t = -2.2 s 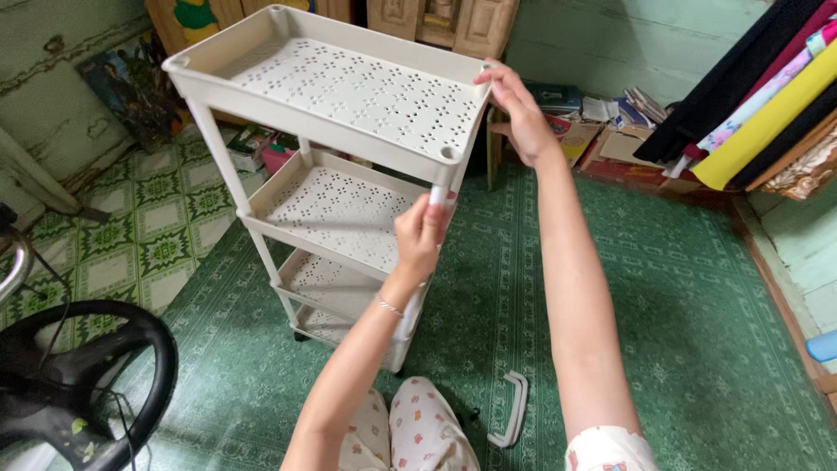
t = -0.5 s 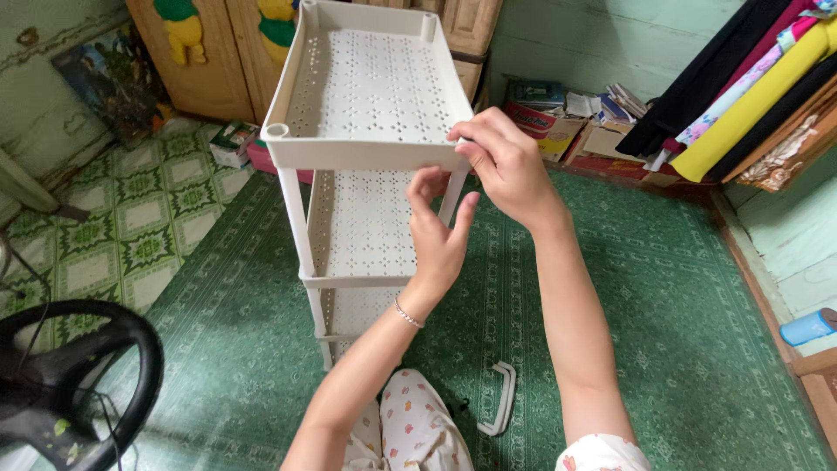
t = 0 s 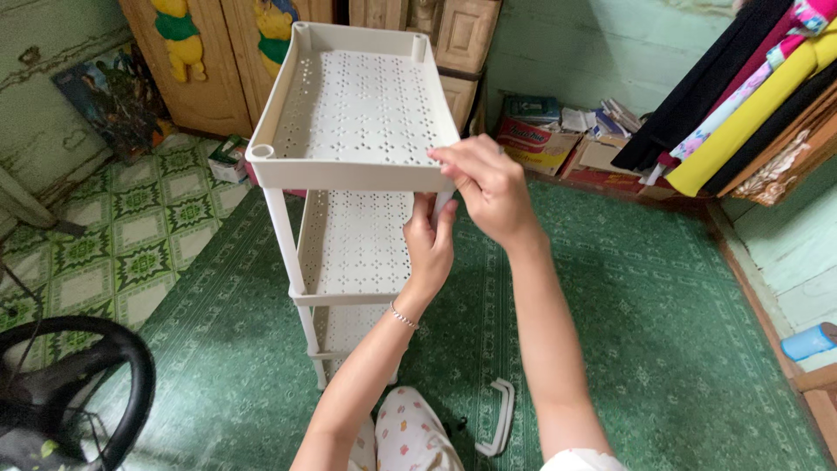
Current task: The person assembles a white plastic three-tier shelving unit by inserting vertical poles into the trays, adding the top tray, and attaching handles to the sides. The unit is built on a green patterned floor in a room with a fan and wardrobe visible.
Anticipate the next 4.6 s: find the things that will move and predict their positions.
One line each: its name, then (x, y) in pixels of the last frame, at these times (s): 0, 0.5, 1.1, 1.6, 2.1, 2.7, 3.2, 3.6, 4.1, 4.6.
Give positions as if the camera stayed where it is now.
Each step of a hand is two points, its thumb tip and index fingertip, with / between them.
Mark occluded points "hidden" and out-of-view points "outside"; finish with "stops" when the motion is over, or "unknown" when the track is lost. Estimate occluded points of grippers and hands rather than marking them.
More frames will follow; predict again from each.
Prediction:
white plastic shelving cart: (362, 209) (353, 210) (360, 217) (361, 208) (401, 284) stops
white U-shaped handle: (500, 419) (500, 419) (500, 419) (500, 419) (500, 419) (528, 422) (538, 420) (533, 415) (545, 322) (588, 207)
left hand: (450, 203)/(441, 185) (448, 199)/(444, 183) (455, 206)/(453, 192) (459, 212)/(451, 200) (478, 270)/(470, 248) (496, 413)/(502, 386) (469, 423)/(471, 398) (467, 422)/(466, 396) (484, 360)/(484, 340) (371, 274)/(372, 265)
right hand: (445, 164)/(434, 150) (440, 140)/(434, 67) (418, 106)/(410, 5) (384, 159)/(381, 99) (533, 217)/(530, 204) (534, 418)/(532, 411) (514, 431)/(526, 421) (528, 426)/(528, 426) (549, 351)/(536, 343) (591, 253)/(575, 249)

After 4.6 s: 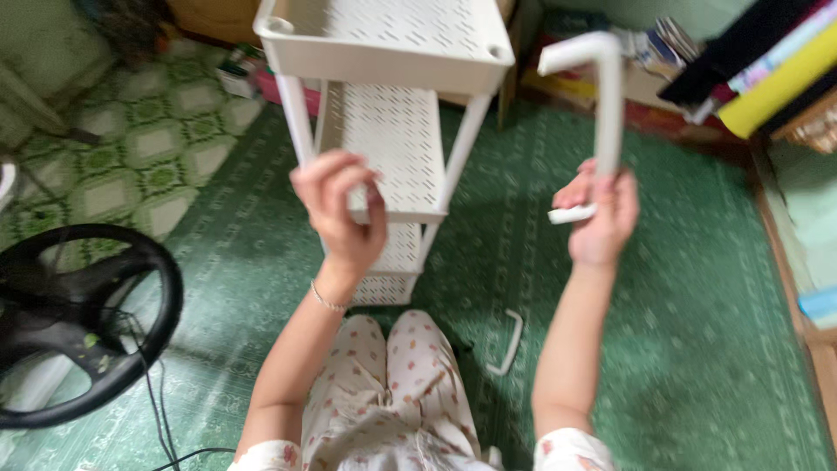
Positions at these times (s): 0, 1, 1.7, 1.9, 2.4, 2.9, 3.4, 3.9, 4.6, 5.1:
white plastic shelving cart: (382, 137) (358, 126) (362, 131) (363, 132) (371, 137) (373, 136) (371, 138) (371, 136) (367, 141) (378, 146)
white U-shaped handle: (607, 118) outside outside outside outside outside outside outside (268, 6) (268, 6)
left hand: (367, 185)/(367, 174) (329, 87)/outside (328, 93)/outside (332, 95)/outside (343, 108)/outside (343, 102)/outside (343, 98)/outside (332, 92)/outside (298, 153)/(249, 124) (272, 114)/(268, 116)
right hand: (605, 177)/(588, 173) outside (427, 2)/outside (433, 10)/outside (437, 12)/outside (431, 10)/outside (432, 20)/outside (439, 11)/outside (456, 27)/(445, 11) (468, 52)/(456, 43)

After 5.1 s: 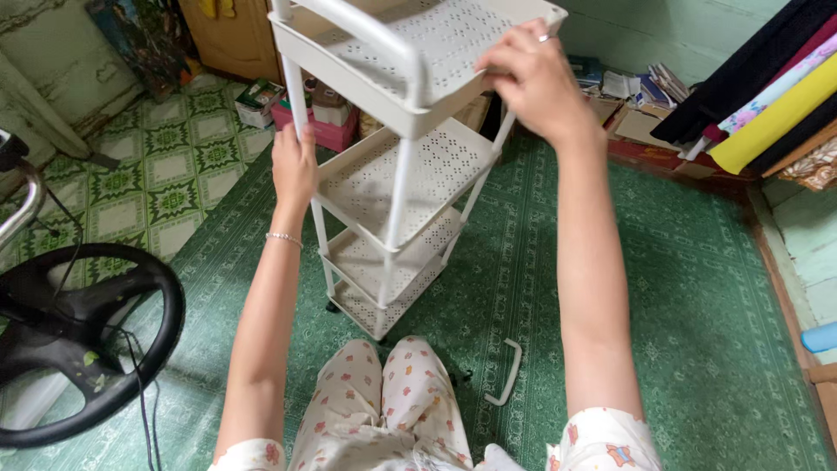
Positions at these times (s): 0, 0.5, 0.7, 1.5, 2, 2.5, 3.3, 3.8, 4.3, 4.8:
white plastic shelving cart: (399, 164) (416, 171) (414, 164) (398, 145) (398, 174) (416, 207) stops
white U-shaped handle: (513, 373) (513, 373) (513, 373) (513, 373) (513, 373) (513, 373) (513, 373) (528, 375) (549, 327) (559, 281)
left hand: (307, 127)/(302, 130) (376, 168)/(372, 153) (374, 156)/(372, 160) (285, 87)/(294, 101) (285, 111)/(275, 98) (419, 201)/(401, 192) (496, 352)/(506, 330) (487, 349)/(493, 326) (491, 337)/(493, 312) (497, 306)/(504, 286)
right hand: (489, 76)/(479, 68) (472, 92)/(460, 77) (468, 83)/(463, 67) (469, 66)/(462, 36) (540, 151)/(544, 123) (549, 301)/(551, 287) (526, 376)/(534, 382) (531, 374)/(528, 379) (545, 338)/(557, 328) (564, 297)/(574, 279)

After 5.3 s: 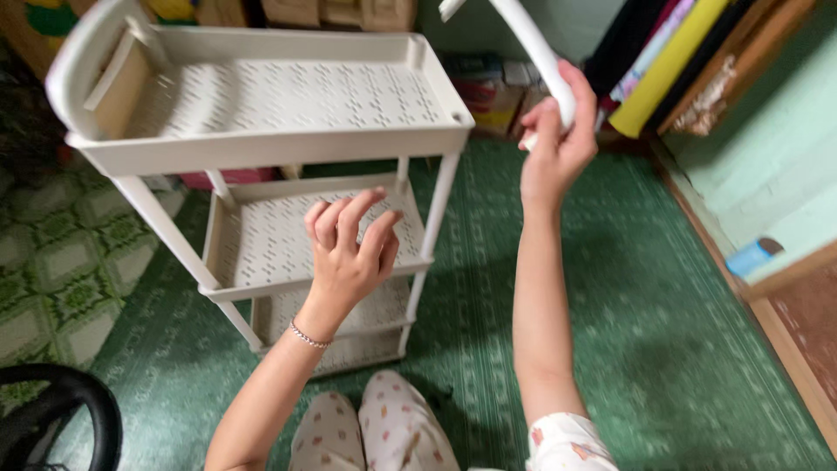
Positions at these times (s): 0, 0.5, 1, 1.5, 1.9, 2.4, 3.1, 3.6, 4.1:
white plastic shelving cart: (307, 209) (298, 213) (293, 205) stops
white U-shaped handle: (526, 39) (456, 20) (455, 28) (435, 42) (435, 43) (439, 45) (448, 80) (461, 70) (465, 74)
left hand: (382, 224)/(395, 208) (380, 170)/(386, 133) (377, 172)/(387, 138) stops
right hand: (548, 104)/(560, 70) (477, 55)/(480, 24) (471, 63)/(472, 33) (430, 91)/(441, 50) (434, 95)/(442, 54) (428, 111)/(446, 66) (369, 23)/(382, 15) (412, 16)/(404, 7) (425, 23)/(424, 17)

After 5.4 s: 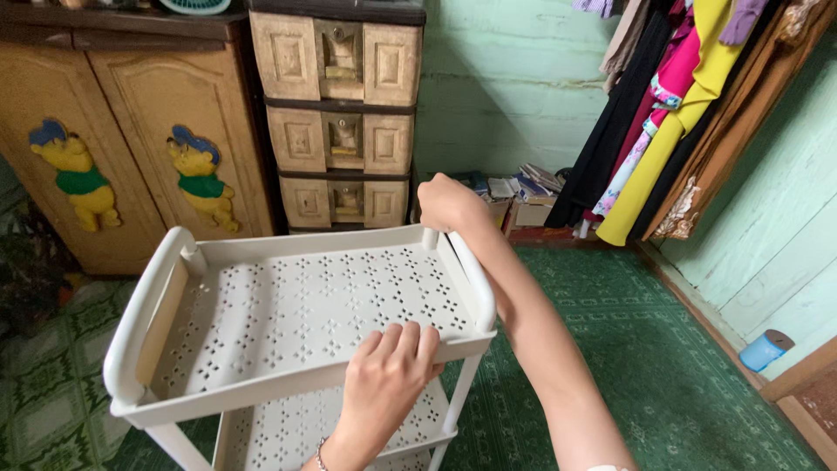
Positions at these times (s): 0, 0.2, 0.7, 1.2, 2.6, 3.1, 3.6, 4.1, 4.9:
white plastic shelving cart: (314, 373) (313, 374) (312, 376) (311, 378) outside stops
white U-shaped handle: (471, 268) (474, 270) (472, 260) (459, 252) hidden hidden hidden hidden hidden
left hand: (432, 363)/(419, 342) (431, 363)/(420, 341) (434, 360)/(421, 335) (434, 356)/(422, 328) outside outside outside outside outside
right hand: (438, 213)/(440, 212) (436, 215)/(439, 214) (396, 199)/(403, 177) (429, 267)/(418, 212) outside outside outside outside outside

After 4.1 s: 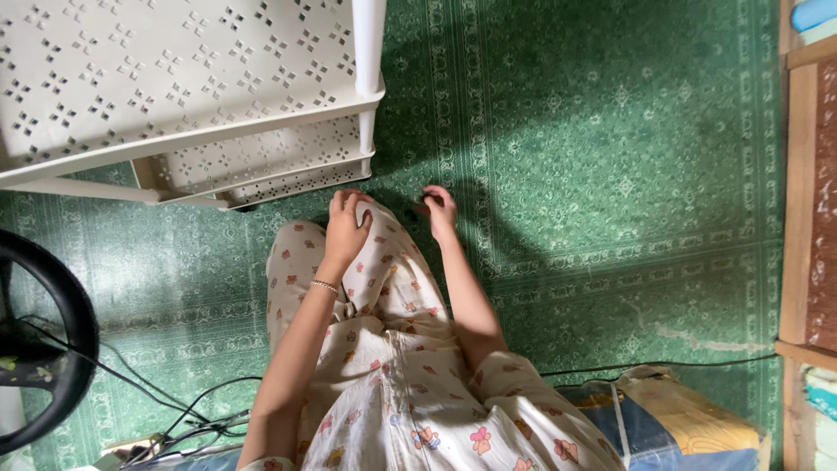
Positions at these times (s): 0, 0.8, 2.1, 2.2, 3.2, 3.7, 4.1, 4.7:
white plastic shelving cart: (196, 105) (196, 105) outside outside outside stops
small black hook: (426, 200) (261, 222) hidden hidden hidden hidden hidden hidden
left hand: (369, 213)/(369, 198) (296, 148)/(316, 144) unknown
right hand: (420, 192)/(422, 182) (335, 158)/(325, 143) unknown

